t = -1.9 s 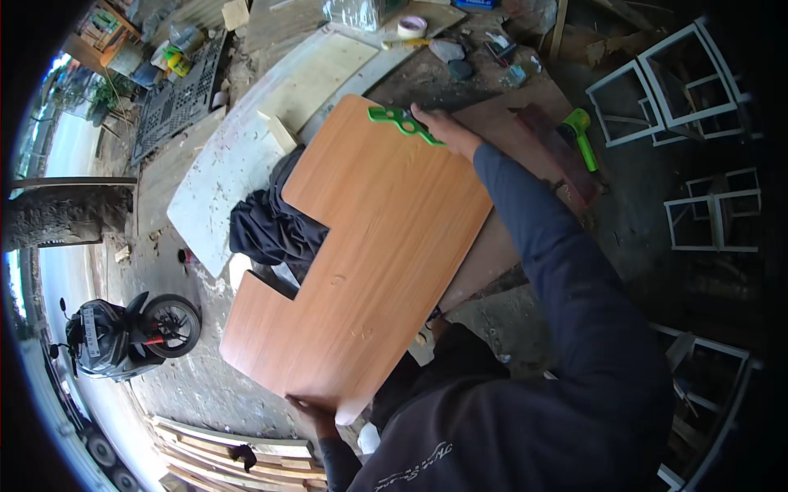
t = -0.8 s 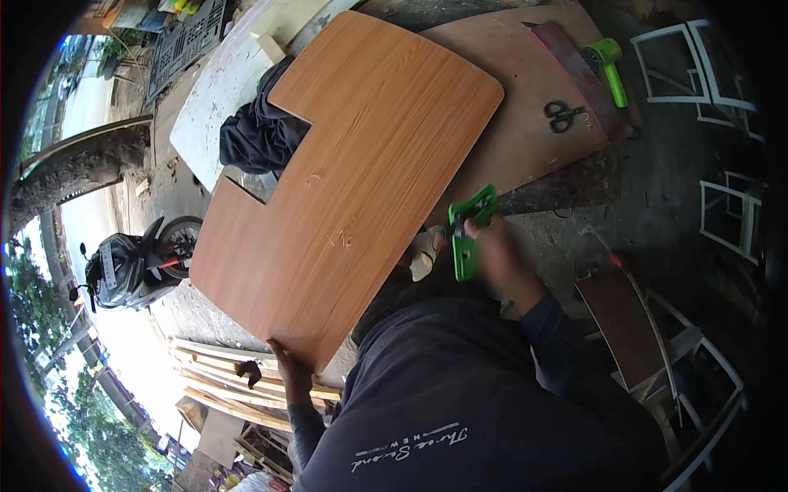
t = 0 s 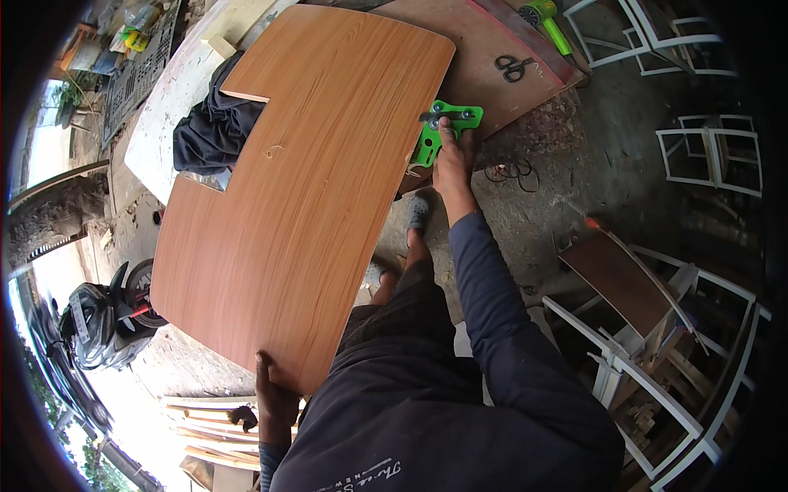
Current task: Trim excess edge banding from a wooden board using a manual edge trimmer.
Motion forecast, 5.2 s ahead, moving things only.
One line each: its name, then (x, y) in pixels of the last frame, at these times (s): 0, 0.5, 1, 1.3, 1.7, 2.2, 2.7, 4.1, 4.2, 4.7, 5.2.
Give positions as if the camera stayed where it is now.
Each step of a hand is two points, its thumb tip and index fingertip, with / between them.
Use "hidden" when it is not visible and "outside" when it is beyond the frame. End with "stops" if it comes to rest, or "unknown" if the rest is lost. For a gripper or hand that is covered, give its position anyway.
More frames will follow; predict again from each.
notched wood-grain and white board: (308, 191) (304, 190) (303, 191) (304, 190) (305, 191) (304, 191) (303, 195) (309, 202) (311, 200) (319, 171) (325, 150)
green manual edge trimmer: (443, 127) (438, 134) (435, 147) (434, 151) (429, 158) (421, 182) (415, 205) (384, 308) (400, 297) (492, 240) (501, 132)
left hand: (255, 355)/(284, 342) (257, 356)/(288, 343) (257, 354)/(293, 342) (258, 354)/(292, 344) (272, 352)/(302, 357) (282, 351)/(309, 363) (285, 351)/(313, 364) (300, 343)/(326, 346) (299, 337)/(324, 335) (305, 309)/(326, 302) (331, 272)/(291, 284)
right hand: (446, 117)/(453, 115) (432, 125)/(448, 121) (429, 138)/(441, 132) (424, 141)/(441, 133) (423, 149)/(439, 140) (419, 168)/(435, 157) (415, 189)/(429, 180) (400, 279)/(407, 262) (414, 274)/(420, 260) (502, 247)/(506, 230) (493, 145)/(493, 138)

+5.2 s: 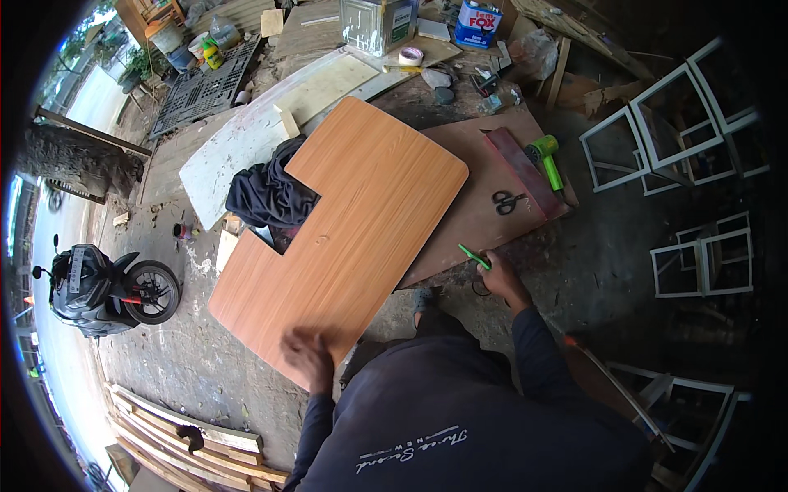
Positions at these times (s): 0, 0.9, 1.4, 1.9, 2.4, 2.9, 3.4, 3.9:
notched wood-grain and white board: (345, 240) (339, 236) (340, 235) (276, 159) (203, 148) (200, 139) (299, 125) (356, 221)
green manual edge trimmer: (475, 257) (488, 211) stops
left hand: (324, 336)/(288, 335) (355, 353)/(332, 340) (355, 324)/(343, 299) (220, 267)/(194, 252) (185, 129)/(169, 141) (179, 126)/(154, 145) (198, 47)/(190, 54) (367, 155)/(357, 153)
right hand: (474, 265)/(476, 259) (448, 170)/(450, 170) (453, 149)/(449, 147) (391, 29)/(381, 33) (273, 65)/(283, 61) (323, 198)/(328, 187) (468, 237)/(462, 227) (440, 317)/(434, 312)

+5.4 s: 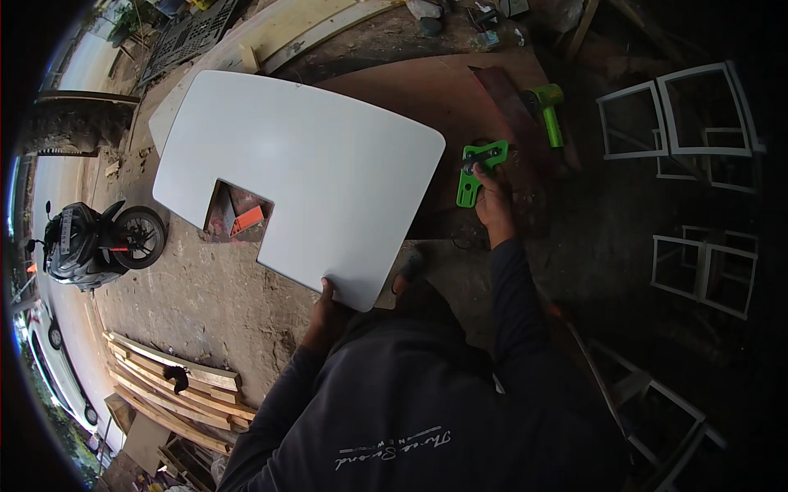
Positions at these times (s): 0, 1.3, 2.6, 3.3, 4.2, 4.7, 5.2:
notched wood-grain and white board: (302, 172) (308, 171) (307, 167) (311, 164) (322, 159) stops
green manual edge trimmer: (479, 166) (470, 136) (464, 150) (457, 184) (444, 253) (440, 270) (439, 274)
left hand: (323, 278)/(350, 277) (322, 277)/(356, 285) (339, 269)/(366, 278) (352, 261)/(378, 268) (362, 245)/(388, 252) (364, 241)/(389, 249) (364, 238)/(392, 246)
right hand: (477, 163)/(479, 154) (472, 130)/(478, 131) (469, 143)/(477, 139) (462, 178)/(470, 172) (446, 249)/(453, 240) (444, 265)/(450, 256) (447, 269)/(448, 261)

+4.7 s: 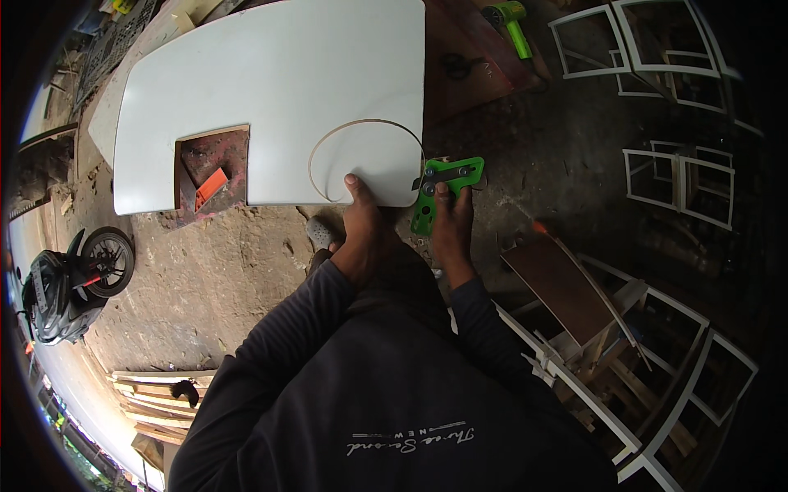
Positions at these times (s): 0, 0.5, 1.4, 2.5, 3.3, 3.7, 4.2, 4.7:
notched wood-grain and white board: (283, 98) (283, 91) (292, 86) (326, 106) (343, 104) (345, 106) (339, 109) (340, 113)
green manual edge trimmer: (443, 183) (441, 189) (454, 146) (448, 157) (446, 182) (448, 190) (439, 206) (457, 175)
left hand: (347, 175)/(373, 181) (347, 171)/(377, 177) (362, 143)/(391, 147) (388, 117)/(409, 89) (379, 134)/(412, 133) (384, 131)/(412, 131) stops
right hand: (443, 181)/(444, 174) (446, 185)/(442, 180) (454, 143)/(453, 138) (439, 154)/(448, 151) (442, 179)/(446, 176) (443, 183)/(447, 184) (440, 200)/(441, 204) (455, 174)/(462, 170)

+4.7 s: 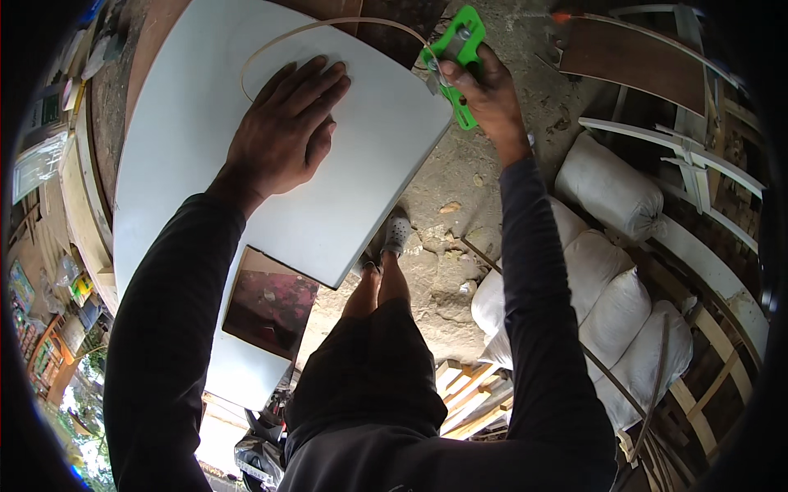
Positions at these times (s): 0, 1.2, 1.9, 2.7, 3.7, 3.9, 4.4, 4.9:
notched wood-grain and white board: (252, 178) (258, 170) (267, 172) (265, 177) (259, 184) (262, 187) (261, 182) (267, 178)
green manual edge trimmer: (453, 59) (442, 63) (472, 97) (479, 110) (464, 150) (449, 179) (438, 155) (486, 112)
left hand: (323, 119)/(345, 79) (313, 117)/(340, 81) (312, 122)/(341, 83) (326, 134)/(360, 108) (340, 117)/(368, 87) (349, 118)/(370, 87) (340, 115)/(370, 85) (337, 122)/(363, 90)
right hand: (449, 62)/(449, 45) (433, 76)/(431, 56) (457, 96)/(464, 86) (469, 107)/(473, 103) (462, 144)/(463, 142) (437, 176)/(448, 173) (448, 161)/(443, 150) (485, 104)/(485, 103)

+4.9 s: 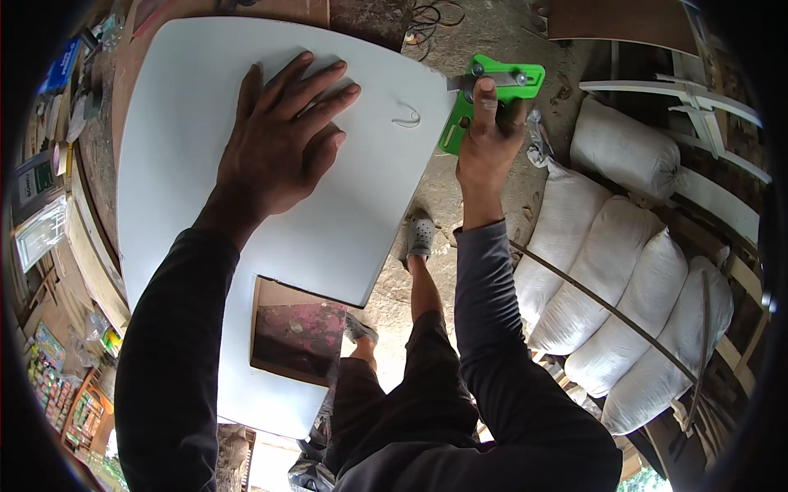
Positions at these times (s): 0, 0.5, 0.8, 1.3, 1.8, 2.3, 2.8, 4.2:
green manual edge trimmer: (490, 90) (485, 99) (493, 95) (479, 115) (478, 128) (475, 131) (450, 187) (398, 293)
left hand: (329, 131)/(350, 91) (328, 129)/(348, 89) (332, 120)/(355, 82) (328, 123)/(351, 85) (330, 123)/(353, 85) (330, 121)/(352, 82) (327, 114)/(352, 77) (340, 106)/(349, 60)
right hand: (488, 81)/(486, 81) (485, 91)/(483, 94) (488, 87)/(489, 88) (472, 107)/(476, 106) (468, 122)/(474, 117) (463, 125)/(469, 121) (436, 187)/(446, 174) (385, 299)/(405, 276)

